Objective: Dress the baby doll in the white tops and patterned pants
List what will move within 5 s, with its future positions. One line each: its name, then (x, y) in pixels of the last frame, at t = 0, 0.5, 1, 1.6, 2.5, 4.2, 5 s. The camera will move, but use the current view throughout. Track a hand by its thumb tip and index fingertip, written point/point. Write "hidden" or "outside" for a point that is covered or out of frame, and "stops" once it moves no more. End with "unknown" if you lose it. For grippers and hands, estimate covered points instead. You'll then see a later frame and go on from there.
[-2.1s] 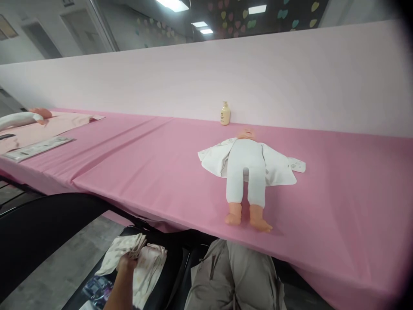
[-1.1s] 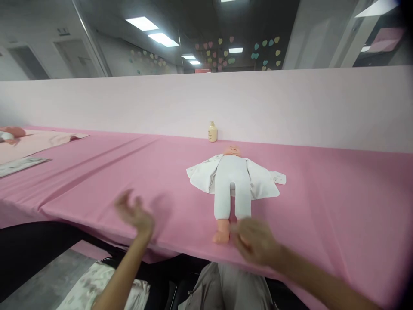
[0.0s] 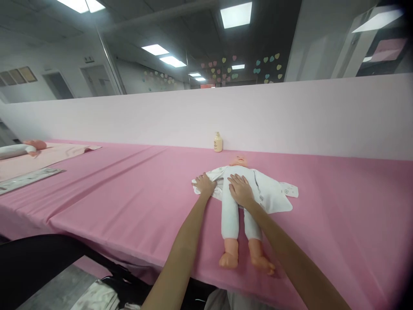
white printed baby top: (265, 190) (263, 189) (265, 190) (266, 191) (267, 192) (274, 190) (276, 193)
left hand: (214, 180)/(205, 174) (209, 181)/(207, 177) (208, 180)/(207, 177) (208, 184)/(205, 176) (205, 185)/(206, 174) (233, 181)/(228, 176) (240, 182)/(241, 184)
right hand: (231, 183)/(227, 177) (220, 182)/(220, 174) (213, 182)/(211, 177) (213, 177)/(211, 175) (212, 177)/(211, 176) (254, 173)/(252, 170) (260, 178)/(257, 176)

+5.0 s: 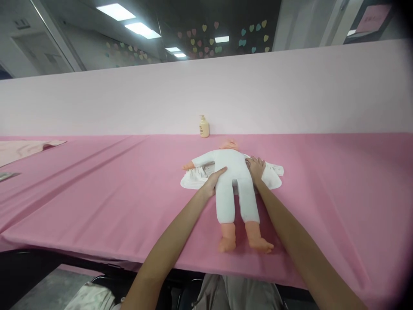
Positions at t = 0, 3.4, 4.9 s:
baby doll: (233, 171) hidden (169, 156)
white printed baby top: (264, 176) (246, 178) (232, 176)
right hand: (248, 162)/(245, 161) (229, 166)/(227, 171) (174, 153)/(180, 151)

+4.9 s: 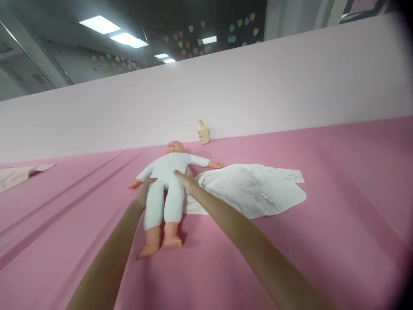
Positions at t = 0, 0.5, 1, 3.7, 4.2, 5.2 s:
right hand: (173, 170)/(180, 165) (187, 175)/(185, 174) (259, 176)/(253, 175) unknown

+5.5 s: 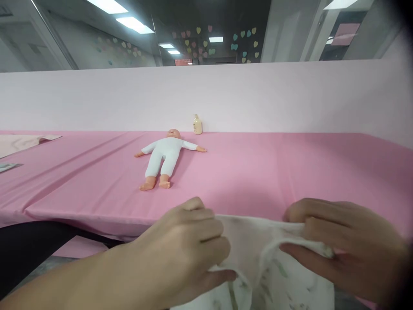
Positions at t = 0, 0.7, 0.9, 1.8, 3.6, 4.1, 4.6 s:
white printed baby top: (259, 263) (233, 242) (231, 251) (222, 244) hidden (234, 230) (218, 270)
left hand: (235, 278)/(207, 273) (216, 238)/(203, 249) (209, 253)/(199, 264) unknown
right hand: (279, 249)/(312, 254) (245, 231)/(256, 242) (248, 241)/(252, 248) (245, 260)/(243, 244) unknown

